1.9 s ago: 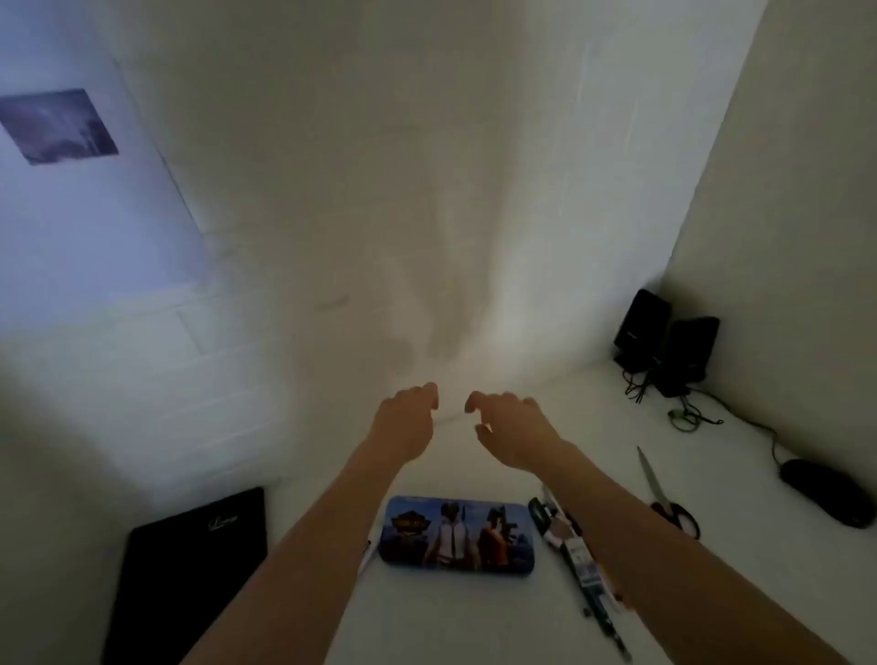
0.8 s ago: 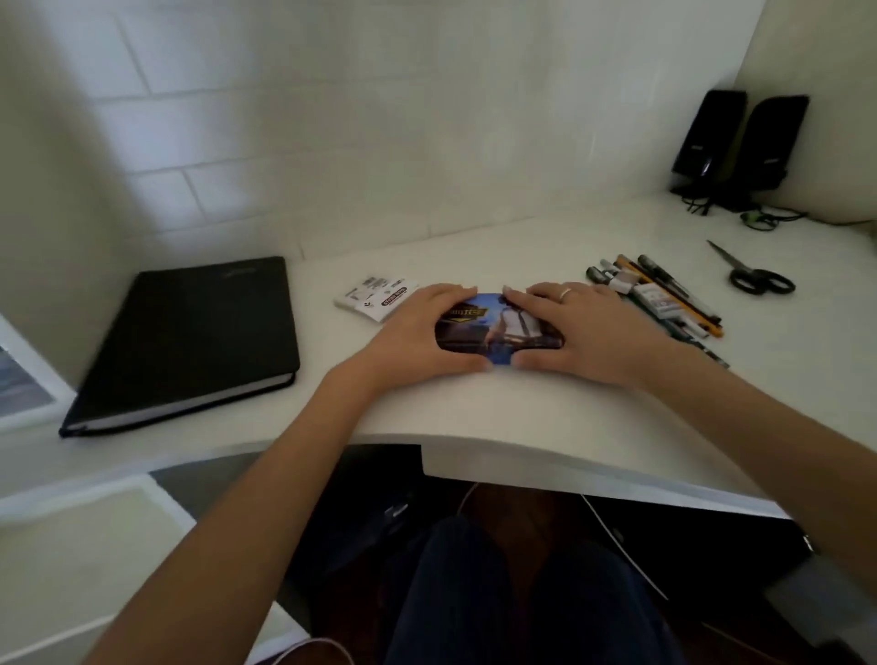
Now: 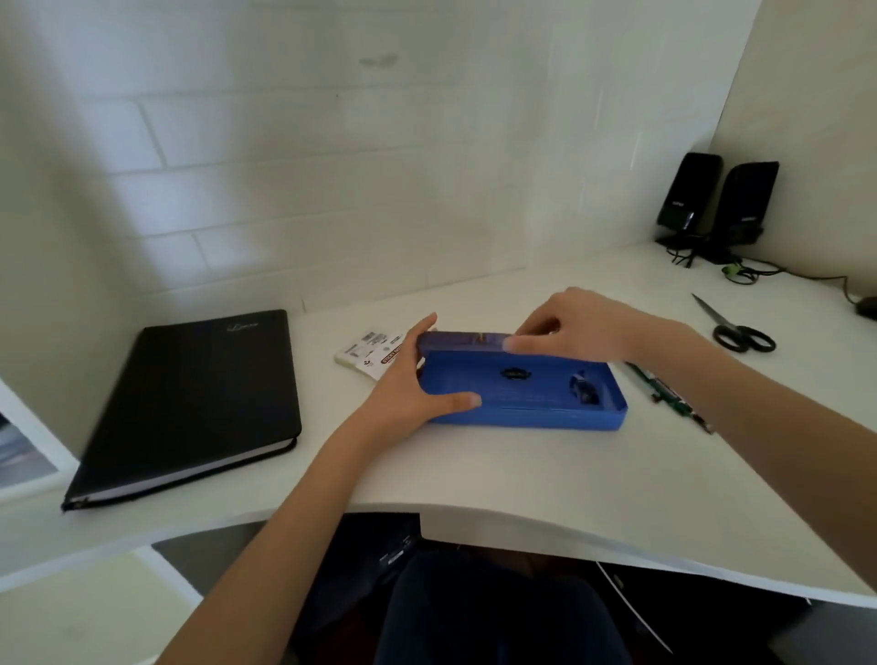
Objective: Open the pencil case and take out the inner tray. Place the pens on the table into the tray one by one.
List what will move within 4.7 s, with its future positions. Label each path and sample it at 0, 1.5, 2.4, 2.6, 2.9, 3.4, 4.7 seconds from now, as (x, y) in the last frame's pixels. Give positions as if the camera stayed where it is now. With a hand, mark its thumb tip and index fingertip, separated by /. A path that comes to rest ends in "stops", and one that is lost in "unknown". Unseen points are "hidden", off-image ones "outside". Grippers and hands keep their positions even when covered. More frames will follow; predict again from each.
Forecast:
blue pencil case with hinged lid: (518, 380) (505, 295) (511, 312) stops
blue inner tray: (521, 385) (508, 328) (530, 391) (526, 383) (528, 379) (530, 381) (538, 397)
left hand: (483, 405)/(439, 315) (487, 339)/(443, 291) (442, 342)/(445, 339) (444, 340)/(446, 341) (453, 339)/(454, 330) (471, 348)/(472, 347) (466, 359)/(483, 354)
right hand: (498, 341)/(510, 353) (517, 342)/(511, 338) (531, 419)/(536, 415) (530, 397)/(532, 402) (604, 311)/(597, 314) (660, 332)/(655, 330) (662, 356)/(672, 353)

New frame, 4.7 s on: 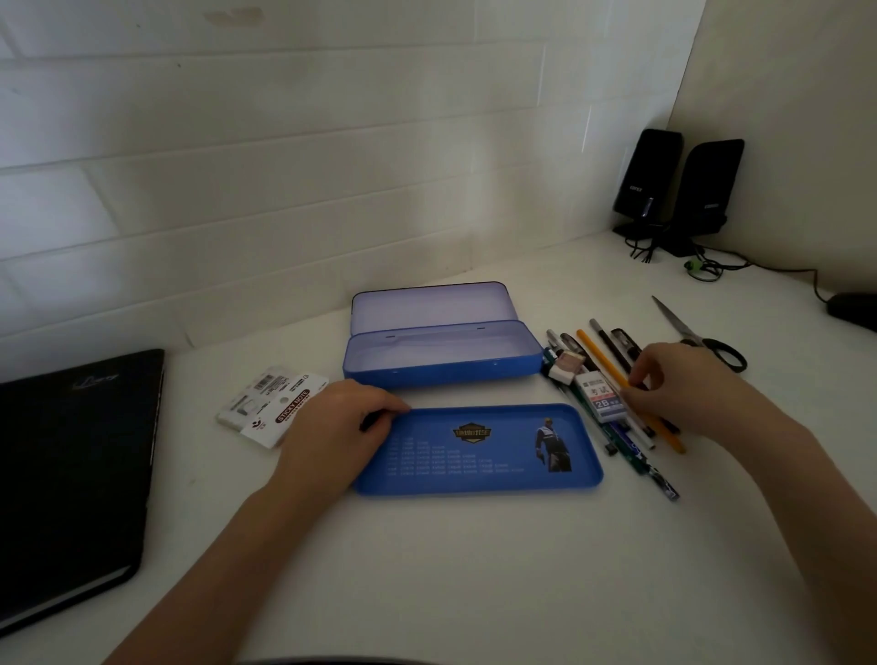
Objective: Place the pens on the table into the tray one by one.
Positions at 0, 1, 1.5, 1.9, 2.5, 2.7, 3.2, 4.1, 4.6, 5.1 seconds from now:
blue inner tray: (477, 448) (485, 454) (485, 454) (483, 462) (484, 457) (482, 456) (483, 456) (482, 456) (484, 456) (486, 463)
orange pencil: (623, 384) (626, 385) (581, 360) (460, 439) (475, 423) (475, 420) (475, 420) (475, 420) (472, 423) (469, 432)
white pencil: hidden hidden hidden hidden hidden hidden hidden (608, 388) (615, 375) (513, 394)
small pinkish eraser: (566, 366) (566, 366) (566, 366) (566, 366) (566, 366) (566, 366) (570, 368) (624, 355) stops
left hand: (385, 409)/(406, 401) (392, 413)/(415, 408) (399, 410)/(414, 402) (419, 411)/(423, 406) (423, 428)/(432, 418) (423, 428)/(423, 418) (422, 426)/(421, 417) (423, 424)/(424, 418) (423, 430)/(423, 421) (411, 406)/(426, 405)
right hand: (620, 387)/(631, 382) (627, 384)/(650, 396) (590, 364)/(592, 370) (501, 432)/(481, 430) (535, 376)/(540, 360) (553, 384)/(566, 335) (559, 380)/(560, 357) (615, 375)/(628, 394) (619, 387)/(644, 396) (553, 411)/(553, 406)

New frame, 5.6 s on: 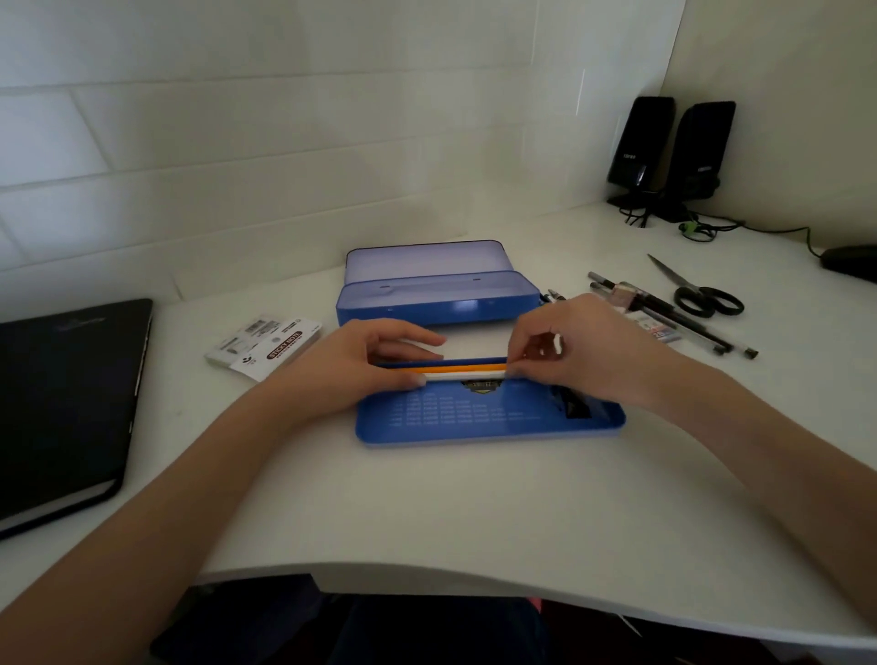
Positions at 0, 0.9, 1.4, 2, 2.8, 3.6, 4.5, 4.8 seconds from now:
orange pencil: (463, 369) (477, 365) (478, 365) (464, 366) (477, 366) (480, 361) (467, 358) (467, 358)
white pencil: (466, 376) (481, 371) (481, 372) (464, 372) (478, 372) (482, 366) (465, 364) (465, 364)
green pencil: hidden (612, 343) (593, 319) (464, 381) (480, 380) (488, 374) (463, 371) (463, 371)
blue patterned pencil: (634, 354) (634, 354) (634, 354) (634, 354) (634, 354) (610, 334) (496, 343) (473, 376)
left hand: (430, 381)/(448, 343) (421, 373)/(446, 354) (421, 375)/(445, 356) (403, 368)/(431, 338) (434, 376)/(453, 358) (438, 367)/(460, 350) (401, 357)/(431, 342) (440, 355)/(441, 346)
right hand: (507, 368)/(510, 366) (599, 329)/(605, 324) (589, 318)/(599, 323) (508, 374)/(486, 374) (548, 312)/(530, 316) (607, 330)/(596, 321) (515, 342)/(490, 336) (513, 370)/(461, 369)

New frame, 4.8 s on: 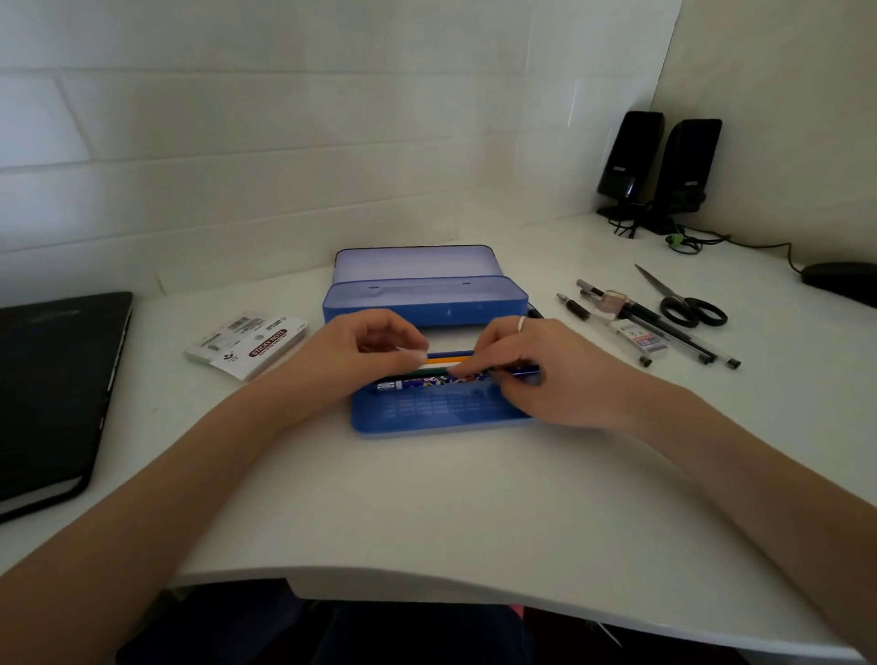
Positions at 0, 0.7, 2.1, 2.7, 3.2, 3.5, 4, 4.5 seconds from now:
green pencil: (437, 372) (459, 371) (462, 370) (462, 368) (450, 371) (442, 372) (445, 371) (463, 368)
black pencil with silver end: (648, 321) (648, 321) (646, 321) (574, 293) (460, 379) (452, 389) (453, 383) (472, 382)
left hand: (426, 357)/(428, 348) (422, 375)/(435, 349) (421, 377)/(435, 353) (422, 377)/(434, 350) (407, 338)/(416, 326) (427, 393)/(431, 345) (423, 392)/(438, 351) (423, 392)/(437, 351)
right hand: (500, 374)/(447, 372) (494, 364)/(486, 363) (642, 317)/(649, 320) (579, 291)/(579, 293) (482, 375)/(479, 373) (462, 391)/(457, 385) (462, 380)/(459, 378) (588, 295)/(588, 294)

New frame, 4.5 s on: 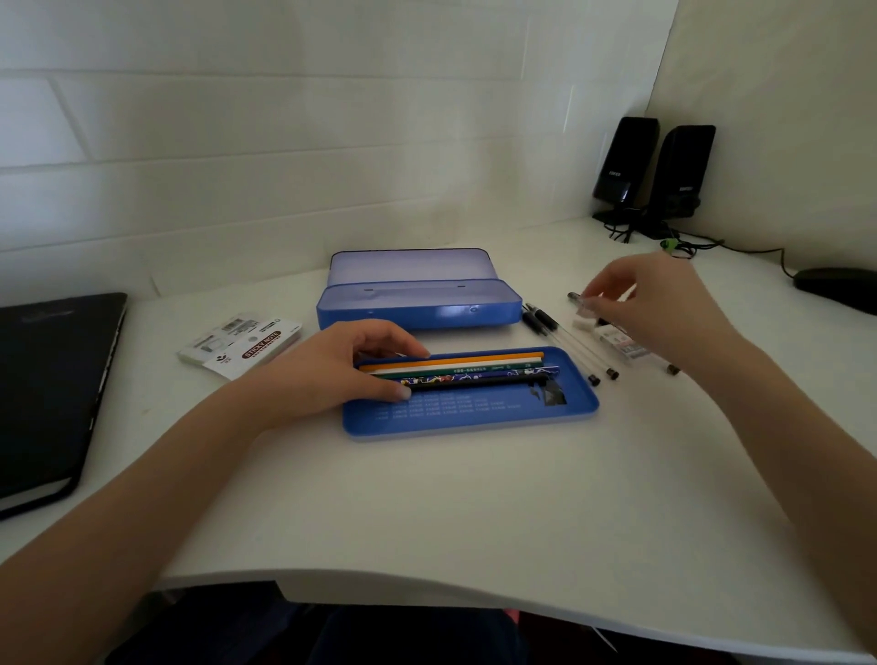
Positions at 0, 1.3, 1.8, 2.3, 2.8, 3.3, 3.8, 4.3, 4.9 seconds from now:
orange pencil: (452, 361) (407, 365) (433, 363) (445, 362) (451, 362) (451, 362) (451, 362) (437, 363) (454, 361)
white pencil: (452, 366) (407, 371) (430, 369) (445, 367) (451, 367) (451, 367) (451, 367) (435, 368) (454, 366)
green pencil: (456, 370) (452, 372) (426, 374) (449, 373) (454, 372) (454, 371) (454, 372) (432, 373) (457, 372)
blue patterned pencil: (465, 377) (456, 377) (427, 381) (458, 378) (462, 377) (462, 377) (462, 377) (431, 380) (463, 377)
clear gel pen with black cap: (573, 341) (467, 359) (441, 389) (439, 389) (436, 390) (436, 390) (435, 390) (426, 394) (426, 394)
clear gel pen with black cap: (559, 347) hidden hidden hidden (559, 348) (569, 345) (525, 297) (438, 405) (439, 404)
left hand: (415, 394)/(430, 353) (405, 387)/(421, 345) (422, 396)/(430, 350) (415, 401)/(432, 350) (414, 396)/(433, 353) (414, 395)/(433, 352) (414, 394)/(433, 352) (413, 366)/(430, 353) (414, 376)/(431, 355)
right hand: (581, 298)/(582, 297) (489, 354)/(467, 353) (451, 388)/(432, 381) (477, 345)/(474, 343) (555, 327)/(553, 320) (551, 338)/(554, 341) (530, 300)/(516, 296) (456, 408)/(442, 398) (623, 282)/(612, 278)

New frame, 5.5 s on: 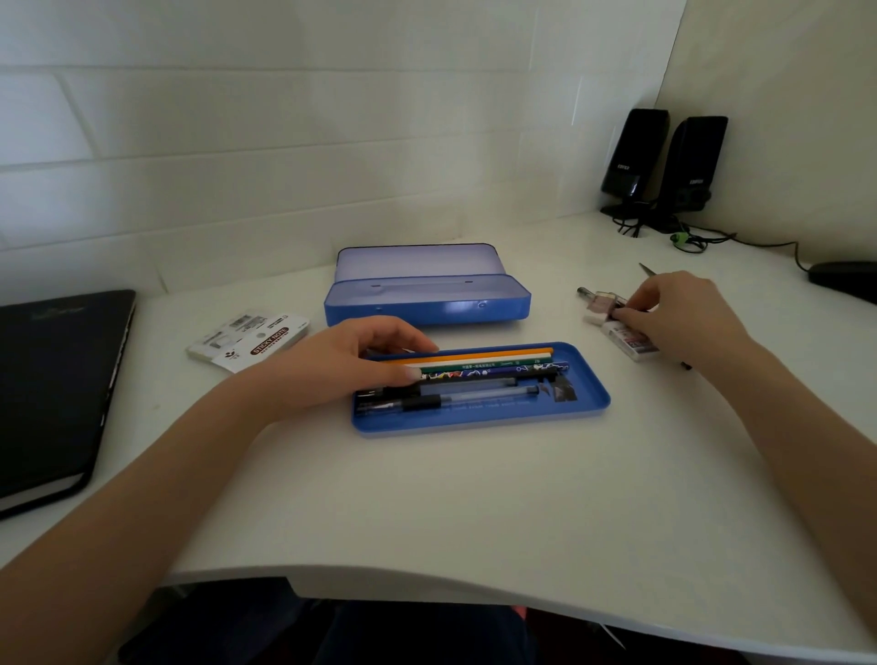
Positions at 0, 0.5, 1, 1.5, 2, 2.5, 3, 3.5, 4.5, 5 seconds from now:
orange pencil: (462, 355) (463, 356) (407, 364) (444, 358) (463, 357) (462, 357) (460, 358) (419, 362) stops
white pencil: (462, 361) (463, 361) (452, 363) (441, 364) (463, 361) (462, 361) (460, 362) (419, 367) stops
green pencil: (465, 366) (466, 367) (452, 368) (439, 369) (463, 366) (464, 367) (462, 368) (417, 373) hidden hidden
blue patterned pencil: (471, 373) (473, 372) (462, 373) (438, 376) (470, 372) (472, 374) (469, 374) (419, 378) hidden hidden
clear gel pen with black cap: (633, 325) (642, 292) (498, 360) (451, 412) (455, 409) (455, 409) (456, 409) (451, 408) hidden hidden
clear gel pen with black cap: (684, 332) (684, 332) (684, 332) (684, 332) (675, 326) (669, 321) (665, 303) (471, 378) (432, 413) (437, 412)
left hand: (422, 375)/(440, 351) (421, 374)/(439, 350) (413, 346)/(432, 346) (417, 350)/(433, 348) (417, 352)/(434, 348) (432, 384)/(444, 349) (430, 416)/(452, 358) (424, 410)/(449, 357) (418, 394)/(444, 356) (422, 390)/(445, 357)
right hand: (615, 307)/(624, 310) (636, 288)/(635, 283) (500, 362)/(483, 349) (451, 406)/(438, 402) (584, 278)/(576, 280) (655, 309)/(647, 302) (659, 293)/(659, 287) (459, 384)/(443, 368) (417, 414)/(410, 412) (421, 424)/(405, 423)

